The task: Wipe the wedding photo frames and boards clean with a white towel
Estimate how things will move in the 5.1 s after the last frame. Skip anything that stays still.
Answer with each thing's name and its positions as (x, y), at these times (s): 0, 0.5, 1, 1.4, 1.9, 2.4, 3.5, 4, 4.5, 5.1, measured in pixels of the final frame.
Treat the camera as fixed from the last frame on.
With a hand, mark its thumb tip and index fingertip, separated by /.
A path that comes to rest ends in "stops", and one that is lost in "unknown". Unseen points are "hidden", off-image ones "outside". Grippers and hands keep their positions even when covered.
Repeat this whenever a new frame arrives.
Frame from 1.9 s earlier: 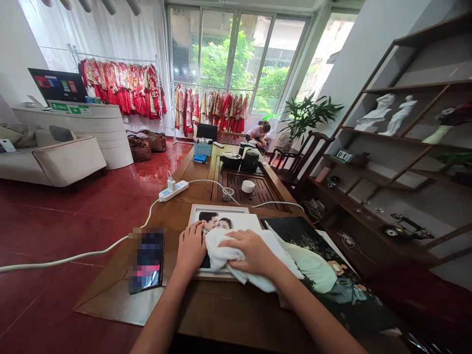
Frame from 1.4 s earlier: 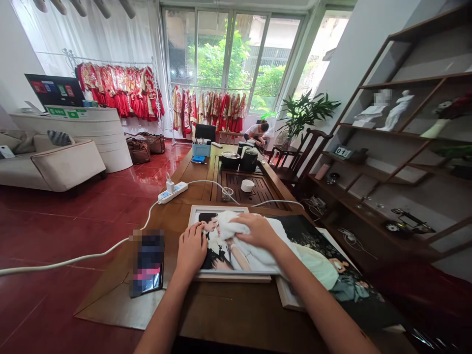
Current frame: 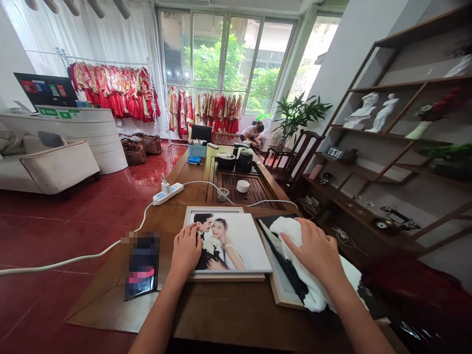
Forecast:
white towel: (313, 264) (322, 269) stops
white wedding photo board with yellow stand: (226, 243) (225, 243) (226, 240) (228, 239) (239, 228) (249, 226) (218, 247) (224, 243) stops
left hand: (198, 236)/(200, 227) (199, 237)/(200, 227) (198, 237)/(200, 227) (201, 236)/(203, 228) (252, 284)/(247, 237) (248, 253)/(234, 215) (176, 236)/(185, 234) (192, 235)/(196, 232) (190, 234)/(192, 235) (191, 236)/(191, 237)
right hand: (284, 236)/(293, 224) (257, 247)/(257, 238) unknown

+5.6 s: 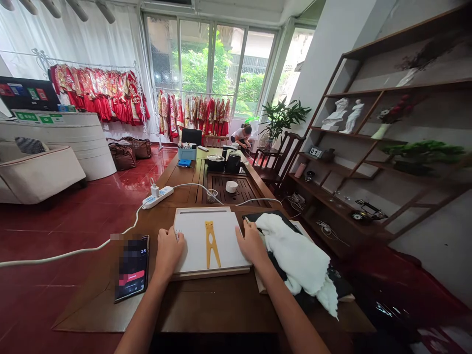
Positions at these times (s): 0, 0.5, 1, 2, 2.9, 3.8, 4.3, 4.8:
white towel: (296, 257) (290, 253) (258, 258) (242, 254) (235, 234) (235, 240) (241, 255) (249, 277)
left hand: (180, 234)/(177, 231) (193, 238)/(193, 229) (198, 240)/(198, 229) (199, 240)/(198, 228) (199, 240)/(200, 229) (198, 240)/(198, 228) stops
right hand: (240, 227)/(241, 224) (270, 234)/(278, 220) (238, 249)/(227, 232) (222, 238)/(223, 230) (218, 220)/(221, 214) (219, 226)/(222, 219) (222, 235)/(223, 226) (232, 260)/(229, 247)

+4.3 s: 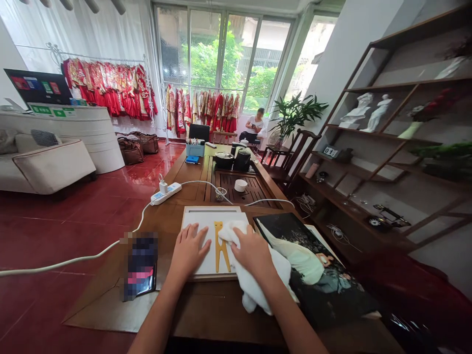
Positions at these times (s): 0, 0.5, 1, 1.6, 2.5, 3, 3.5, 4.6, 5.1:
white towel: (257, 264) (267, 288) (273, 274) (219, 213) (217, 214) (211, 211) (203, 235) (218, 217) (240, 214)
left hand: (209, 242)/(209, 230) (206, 241)/(206, 231) (211, 246)/(217, 241) (289, 338)/(299, 330) (256, 259)/(255, 247) (254, 267)/(258, 258) (254, 267)/(259, 255) (243, 247)/(246, 244) (239, 248)/(239, 248)
right hand: (234, 239)/(235, 229) (246, 267)/(241, 252) (250, 253)/(245, 236) (210, 220)/(200, 206) (207, 219)/(197, 210) (202, 221)/(191, 216) (204, 245)/(191, 251) (213, 222)/(201, 219) (227, 212)/(219, 205)

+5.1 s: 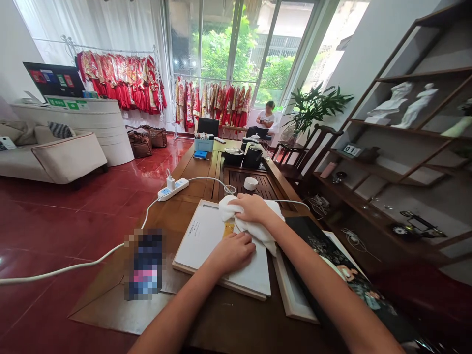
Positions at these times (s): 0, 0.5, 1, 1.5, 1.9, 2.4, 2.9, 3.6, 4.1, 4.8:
white towel: (252, 216) (283, 255) (288, 272) (283, 253) (268, 230) (295, 288) (272, 238) (247, 241) (258, 226) (273, 228)
left hand: (251, 256)/(251, 255) (243, 244)/(242, 244) (215, 225)/(218, 218) (213, 234)/(212, 220) stops
right hand: (238, 214)/(229, 205) (258, 241)/(251, 225) (263, 264)/(251, 253) (259, 243)/(251, 232) (247, 222)/(241, 213) (272, 284)/(251, 268) (248, 227)/(243, 217) (228, 242)/(219, 231) (237, 215)/(233, 207) (251, 218)/(242, 212)

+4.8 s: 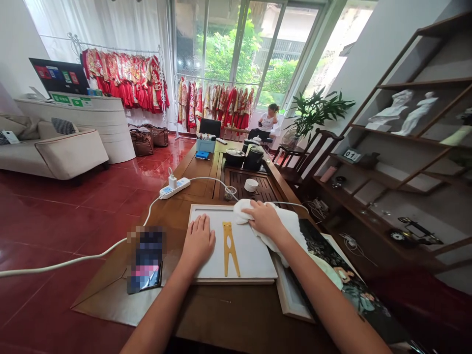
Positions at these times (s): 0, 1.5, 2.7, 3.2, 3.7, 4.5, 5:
white towel: (273, 228) (280, 259) (281, 260) (280, 251) (267, 250) (260, 229) (262, 247)
right hand: (251, 218)/(243, 212) (255, 248)/(244, 237) (256, 257)/(243, 245) (252, 240)/(243, 230) (239, 247)/(229, 236) (236, 222)/(229, 215) (239, 252)/(226, 239)

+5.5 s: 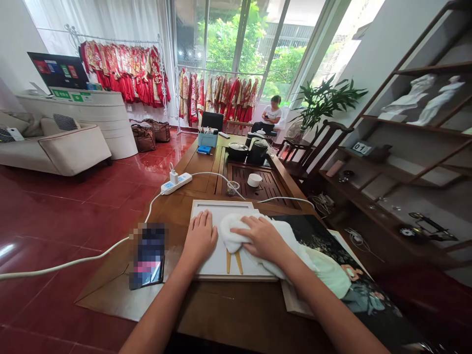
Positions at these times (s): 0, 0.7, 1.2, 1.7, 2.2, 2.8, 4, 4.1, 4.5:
white towel: (269, 246) (269, 259) (262, 265) (277, 265) (287, 249) (290, 258) (285, 249) (289, 258) (290, 265)
right hand: (245, 244)/(231, 232) (248, 265)/(233, 252) (239, 278)/(225, 262) (254, 266)/(240, 251) (256, 233)/(248, 223) (259, 246)/(249, 235) (253, 237)/(246, 225) (257, 249)/(247, 236) (263, 258)/(247, 242)

